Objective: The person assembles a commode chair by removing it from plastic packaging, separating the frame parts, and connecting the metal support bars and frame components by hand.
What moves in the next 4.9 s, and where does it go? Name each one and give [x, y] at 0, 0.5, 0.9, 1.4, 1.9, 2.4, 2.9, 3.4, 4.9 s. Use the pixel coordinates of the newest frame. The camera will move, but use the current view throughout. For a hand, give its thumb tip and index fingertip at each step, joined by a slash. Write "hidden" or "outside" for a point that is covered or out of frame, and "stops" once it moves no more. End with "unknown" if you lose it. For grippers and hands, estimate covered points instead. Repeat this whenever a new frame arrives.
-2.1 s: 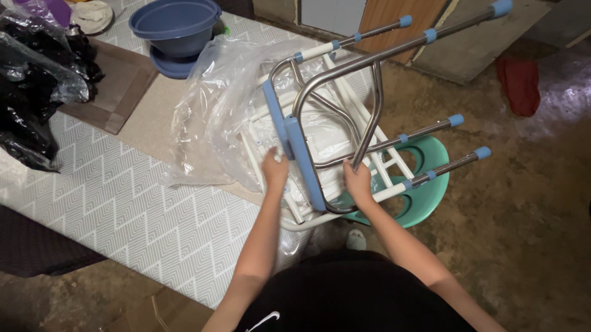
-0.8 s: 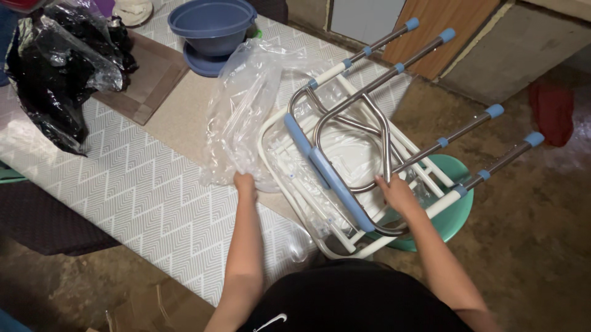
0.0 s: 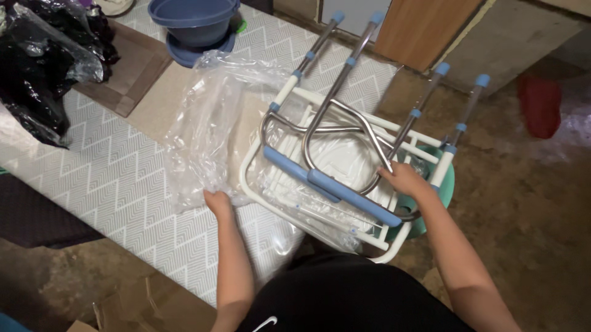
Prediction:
commode chair frame with blue armrests: [344, 152] [339, 150] [332, 152] [300, 154] [296, 159] [296, 153] [297, 152] [298, 151] [303, 150]
large clear plastic bag: [214, 129] [217, 122] [209, 134] [179, 174] [177, 178] [183, 176] [176, 174] [171, 173] [150, 173]
white seat support frame with blue clips: [334, 171] [332, 168] [328, 170] [306, 168] [303, 171] [305, 168] stops
white toilet seat in plastic wrap: [334, 166] [332, 164] [326, 166] [306, 166] [302, 171] [306, 167] stops
left hand: [217, 191]/[211, 181] [252, 175]/[233, 169] [239, 188]/[225, 188] [221, 221]/[212, 223] [218, 224]/[214, 225] [225, 228]/[220, 225] [210, 224]/[202, 218] [208, 222]/[203, 218] [197, 227]/[193, 212]
right hand: [378, 169]/[388, 173] [367, 170]/[377, 169] [362, 168]/[370, 166] [336, 161]/[344, 156] [329, 166]/[334, 169] [269, 246]/[261, 235] [268, 247]/[265, 240] [274, 250]/[264, 241] [271, 242]/[264, 235]

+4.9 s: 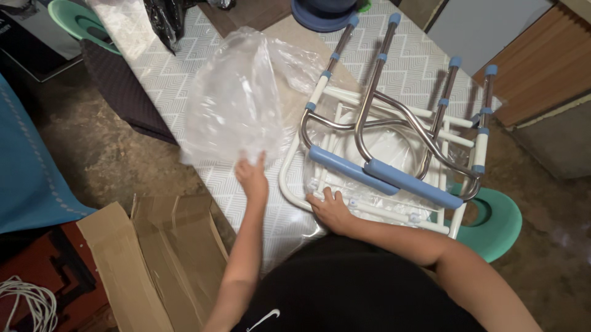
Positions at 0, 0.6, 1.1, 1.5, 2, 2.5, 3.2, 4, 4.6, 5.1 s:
commode chair frame with blue armrests: [388, 140] [386, 140] [386, 139] [385, 138] [386, 136] [383, 141] [389, 148] [389, 146] [392, 147] [403, 148]
large clear plastic bag: [238, 101] [248, 102] [216, 105] [215, 94] [201, 100] stops
left hand: [254, 167]/[257, 152] [276, 163]/[272, 143] [230, 129]/[219, 127] [241, 140]/[231, 129] [271, 134]/[254, 122] [285, 167]/[281, 160] [326, 155]/[305, 143] [348, 188]/[351, 169] [373, 203]/[376, 189] [390, 189]/[382, 178]
right hand: [317, 210]/[313, 200] [319, 212]/[315, 204] [317, 210]/[314, 202] [314, 208]/[310, 198] [313, 207]/[311, 199] [314, 207]/[304, 194] [432, 195]/[445, 185] [407, 206]/[414, 196] [429, 211]/[442, 200] [439, 213]/[455, 206]

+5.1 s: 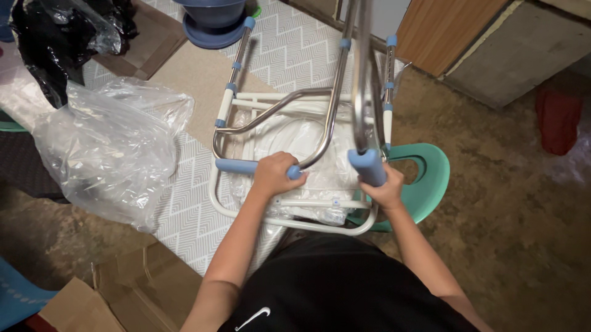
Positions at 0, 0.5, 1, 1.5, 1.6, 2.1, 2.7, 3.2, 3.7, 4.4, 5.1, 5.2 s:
commode chair frame with blue armrests: [305, 134] [298, 136] [305, 139] [352, 168] [375, 183] [553, 306] outside outside outside outside outside outside
left hand: [305, 175]/[295, 168] [224, 159]/[220, 156] [206, 166]/[206, 165] [232, 185]/[232, 181] [249, 194]/[248, 188] [391, 282]/[382, 268] [540, 277]/[530, 264] outside [583, 252]/[571, 262] [485, 273]/[467, 251] [483, 308]/[460, 285] [487, 316]/[464, 294]
right hand: [360, 180]/[370, 168] [371, 178]/[384, 167] [395, 185]/[410, 177] [425, 215]/[445, 209] [440, 227]/[458, 222] outside outside outside outside outside outside outside

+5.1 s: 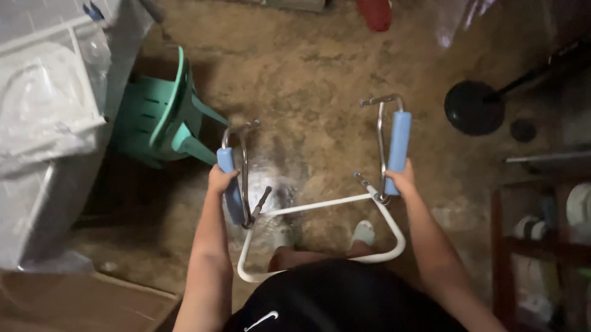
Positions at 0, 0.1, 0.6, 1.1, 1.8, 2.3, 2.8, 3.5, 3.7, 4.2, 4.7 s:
commode chair frame with blue armrests: [316, 198] [330, 195] [351, 182] [340, 153] [343, 141] [344, 139] [338, 149] [114, 126] stops
left hand: [242, 166]/[226, 158] [249, 172]/[236, 165] [273, 182]/[256, 180] [274, 149]/[260, 148] [278, 142]/[265, 144] [280, 140]/[265, 138] [278, 167]/[264, 162] [204, 206]/[201, 201] [164, 217]/[162, 212] [118, 220]/[119, 214] [47, 169]/[48, 165]
right hand: [385, 167]/[400, 149] [390, 162]/[402, 146] [389, 157]/[397, 136] [378, 138]/[386, 122] [378, 141]/[384, 129] [381, 140]/[395, 123] [369, 151]/[369, 132] [259, 186]/[257, 165] [228, 188]/[224, 168] [167, 170]/[162, 161] [90, 108]/[86, 99]

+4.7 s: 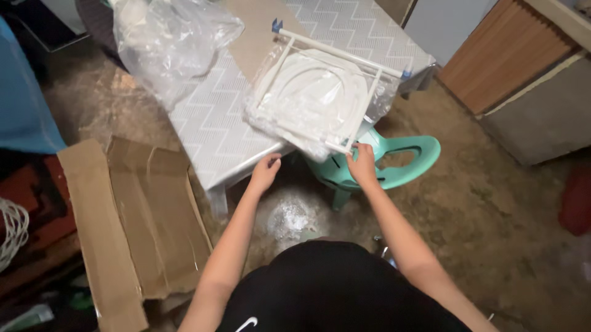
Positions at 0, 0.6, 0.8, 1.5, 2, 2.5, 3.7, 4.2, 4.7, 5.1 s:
white seat support frame with blue clips: [319, 94] [331, 99] [332, 103] [346, 87] [342, 87] [348, 90] [343, 92] [346, 94] stops
white toilet seat in plastic wrap: [314, 98] [322, 95] [320, 97] [317, 91] [310, 86] [313, 84] [316, 90] [319, 94] stops
left hand: [279, 161]/[279, 156] [259, 106]/[250, 96] [257, 110]/[251, 102] [252, 97]/[249, 98] [267, 111]/[256, 111] [255, 110]/[253, 105] [260, 107]/[253, 99] stops
right hand: [348, 152]/[353, 145] [344, 144]/[345, 133] [342, 145]/[345, 134] [339, 138]/[339, 125] [334, 140]/[335, 128] [332, 144]/[335, 135] [331, 141]/[333, 130] [327, 141]/[329, 130] [326, 133]/[325, 120] [322, 119]/[322, 109]

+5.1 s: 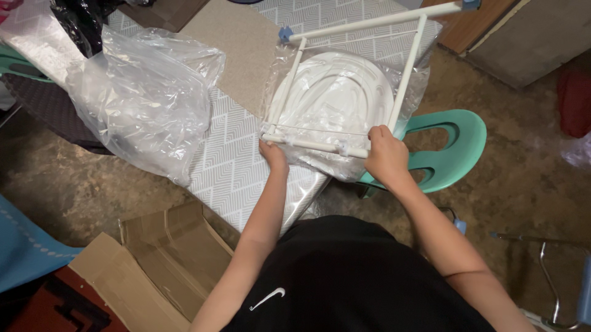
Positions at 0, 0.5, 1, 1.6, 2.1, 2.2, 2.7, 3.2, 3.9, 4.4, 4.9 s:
white seat support frame with blue clips: [346, 90] [344, 85] [348, 90] [338, 84] [336, 62] [341, 58] [409, 60] outside outside outside outside
left hand: [271, 141]/[259, 135] [271, 140]/[260, 136] [271, 140]/[260, 135] [267, 142]/[256, 135] [239, 123]/[273, 104] [252, 113]/[281, 95] [346, 95]/[359, 81] [505, 226]/[516, 214] outside outside outside
right hand: [375, 149]/[372, 139] [369, 146]/[367, 133] [373, 147]/[369, 135] [382, 153]/[380, 137] [377, 154]/[384, 142] [375, 157]/[386, 147] [386, 185]/[415, 148] outside outside outside outside

